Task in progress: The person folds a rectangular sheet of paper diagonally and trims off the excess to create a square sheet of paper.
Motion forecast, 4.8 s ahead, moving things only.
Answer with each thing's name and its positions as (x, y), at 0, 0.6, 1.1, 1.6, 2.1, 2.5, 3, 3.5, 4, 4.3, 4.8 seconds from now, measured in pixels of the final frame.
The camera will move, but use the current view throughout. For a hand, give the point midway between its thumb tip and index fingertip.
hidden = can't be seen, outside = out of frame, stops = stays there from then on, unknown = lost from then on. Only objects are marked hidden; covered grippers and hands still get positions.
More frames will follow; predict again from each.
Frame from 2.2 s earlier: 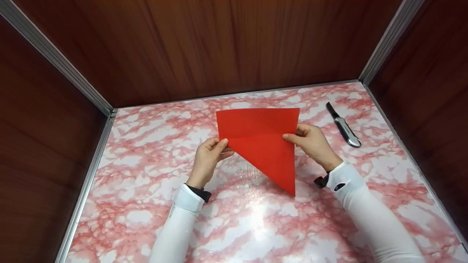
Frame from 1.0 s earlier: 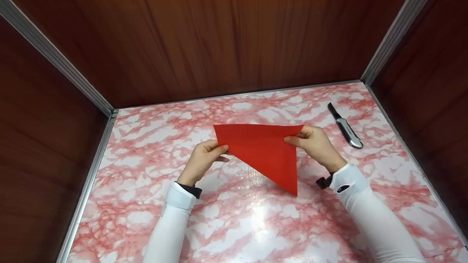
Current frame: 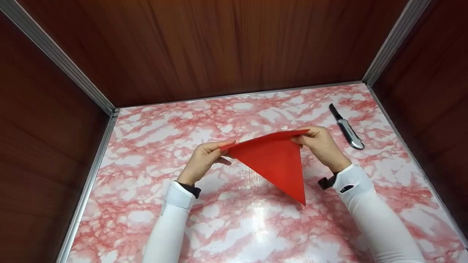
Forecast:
left hand: (234, 144) (231, 146) (229, 149) (233, 148) (234, 142) (234, 142) (233, 146) (233, 147) (236, 143) (242, 143) (257, 144)
right hand: (293, 134) (295, 134) (296, 137) (296, 137) (290, 134) (289, 135) (290, 138) (292, 138) (290, 134) (288, 135) (281, 137)

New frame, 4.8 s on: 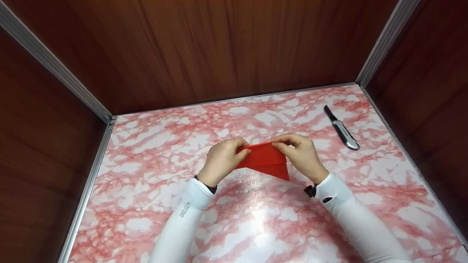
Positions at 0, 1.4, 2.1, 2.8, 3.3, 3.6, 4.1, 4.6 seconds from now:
left hand: (253, 148) (252, 151) (263, 148) (265, 149) (265, 152) (265, 151) stops
right hand: (276, 140) (271, 147) stops

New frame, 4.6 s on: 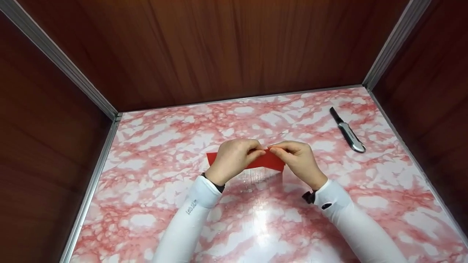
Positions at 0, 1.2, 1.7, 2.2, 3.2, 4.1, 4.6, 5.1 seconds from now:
left hand: (267, 151) (268, 151) (268, 153) (266, 153) (269, 156) (264, 158) (261, 159) (259, 158)

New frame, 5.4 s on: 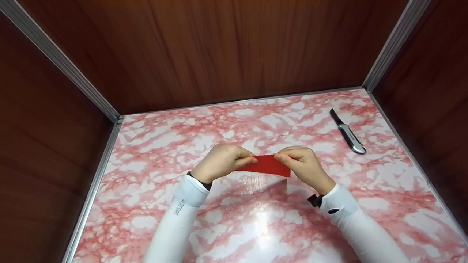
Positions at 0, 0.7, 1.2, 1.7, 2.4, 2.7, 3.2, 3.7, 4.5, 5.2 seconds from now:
red sheet of paper: (263, 164) (263, 164) (263, 164) (264, 162) (264, 163) (265, 163) (268, 161) (268, 160) (268, 157) (267, 154)
left hand: (258, 162) (260, 162) (259, 161) (257, 161) (254, 162) (252, 159) (250, 157) (245, 155) (241, 149) (236, 145)
right hand: (278, 157) (277, 156) (280, 155) (281, 152) (282, 152) (285, 150) (289, 148) (291, 147) (294, 144) (294, 143)

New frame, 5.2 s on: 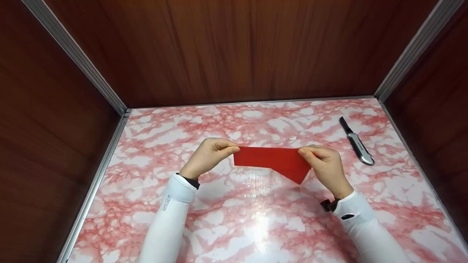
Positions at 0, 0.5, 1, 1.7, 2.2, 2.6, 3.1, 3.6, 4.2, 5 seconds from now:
red sheet of paper: (274, 159) (274, 160) (274, 160) (273, 161) (273, 160) (272, 162) (268, 171) (267, 180) stops
left hand: (244, 147) (241, 148) (238, 146) (236, 145) (235, 145) (235, 144) (233, 150) (234, 159) (232, 161) (273, 178)
right hand: (303, 149) (302, 149) (302, 148) (304, 147) (303, 146) (301, 146) (291, 149) (288, 161) (290, 165) (290, 164)

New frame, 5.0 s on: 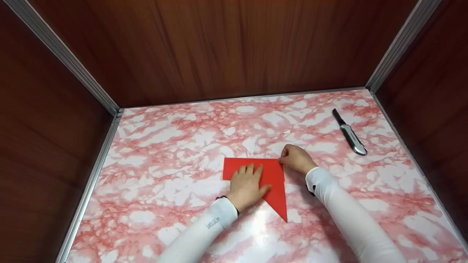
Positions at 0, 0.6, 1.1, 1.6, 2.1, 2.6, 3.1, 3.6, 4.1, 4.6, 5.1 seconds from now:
silver and black utility knife: (350, 134) (350, 134) (350, 134) (350, 134) (350, 134) (350, 134) (350, 134) (349, 134) (348, 134) (342, 136) (321, 152)
right hand: (285, 158) (274, 166) (275, 173) (273, 178) (272, 180) (278, 167) (338, 137) (350, 131) (352, 133) (345, 136) (323, 151)

